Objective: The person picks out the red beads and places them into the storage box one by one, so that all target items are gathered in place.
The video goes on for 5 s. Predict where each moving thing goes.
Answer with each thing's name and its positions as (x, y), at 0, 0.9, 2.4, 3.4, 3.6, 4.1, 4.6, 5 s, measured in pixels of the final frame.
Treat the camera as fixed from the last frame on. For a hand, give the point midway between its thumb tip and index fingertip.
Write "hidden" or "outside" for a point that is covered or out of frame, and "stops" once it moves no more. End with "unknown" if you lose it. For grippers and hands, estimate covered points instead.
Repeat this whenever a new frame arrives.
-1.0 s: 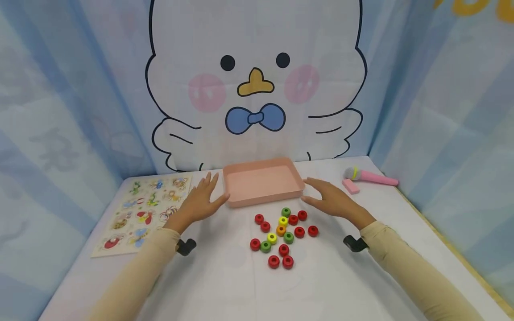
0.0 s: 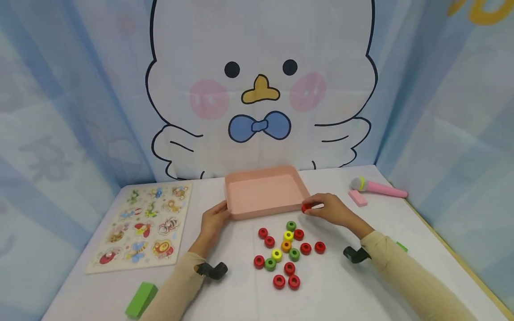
red bead: (306, 208) (285, 198) stops
red bead: (320, 247) (320, 247) (315, 234) (282, 185) stops
right hand: (305, 207) (285, 196) (314, 232) (283, 184) (283, 185) (293, 184) (301, 223) (296, 228)

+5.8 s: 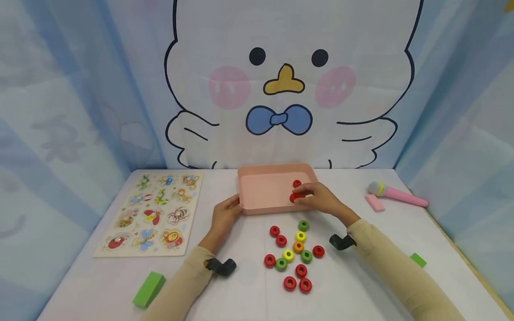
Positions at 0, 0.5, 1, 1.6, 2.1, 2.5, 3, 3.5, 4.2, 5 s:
red bead: (294, 198) (283, 198) stops
red bead: (318, 251) (318, 251) (318, 251) (318, 251) (316, 250) (313, 226) (287, 187) (278, 185) stops
right hand: (295, 197) (284, 197) (289, 195) (315, 231) (317, 248) (313, 225) (289, 186) (279, 183) (279, 183) (292, 202)

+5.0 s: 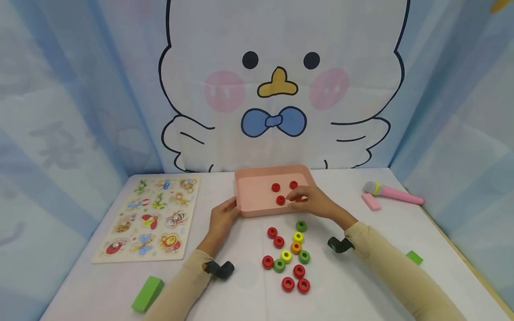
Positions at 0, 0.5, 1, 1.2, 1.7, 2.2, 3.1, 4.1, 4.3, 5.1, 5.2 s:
red bead: (279, 242) (278, 243) (278, 239) (278, 227) (271, 200) (260, 201) stops
red bead: (272, 233) (272, 233) (272, 233) (272, 233) (272, 233) (272, 233) (272, 233) (271, 231) (269, 232) (264, 187) (262, 185)
right hand: (289, 203) (280, 240) (278, 238) (279, 228) (271, 201) (261, 199) (263, 200) (272, 228) (270, 230) (265, 187) (264, 184)

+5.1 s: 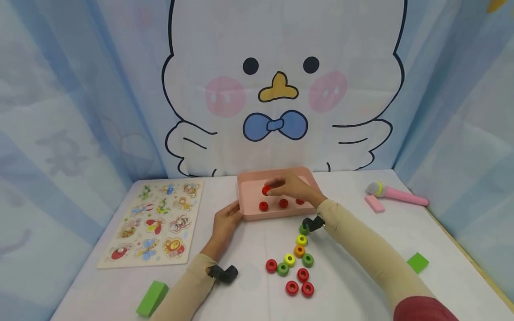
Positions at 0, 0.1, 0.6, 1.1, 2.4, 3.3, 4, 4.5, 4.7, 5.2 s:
red bead: (267, 190) (264, 188) (257, 183) (256, 188) stops
red bead: (271, 266) (271, 266) (271, 266) (271, 266) (271, 266) (271, 257) (269, 193) stops
right hand: (268, 190) (266, 187) (258, 183) (257, 187) (272, 240) (271, 254) (268, 192) (264, 193) (265, 193) (281, 195)

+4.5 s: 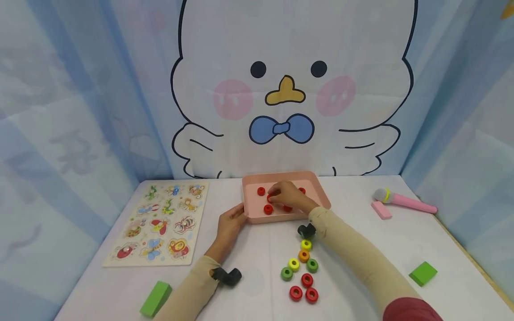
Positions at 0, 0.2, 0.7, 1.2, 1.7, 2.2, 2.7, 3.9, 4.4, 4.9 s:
red bead: (307, 280) (307, 280) (307, 280) (307, 280) (307, 280) (308, 279) (308, 254) (291, 186) stops
right hand: (269, 196) (270, 195) (286, 198) (307, 232) (311, 271) (306, 282) (306, 255) (290, 184) (290, 182) (301, 193)

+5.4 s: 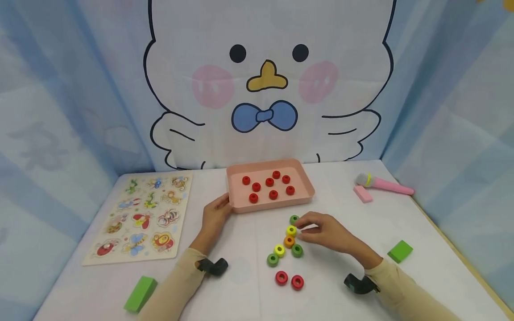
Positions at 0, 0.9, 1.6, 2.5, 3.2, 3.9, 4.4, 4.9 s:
red bead: (297, 283) (298, 282) (294, 231) (263, 171) (262, 173) stops
right hand: (297, 229) (297, 279) (293, 231) (263, 171) (262, 173) (262, 175) (265, 172) (276, 196)

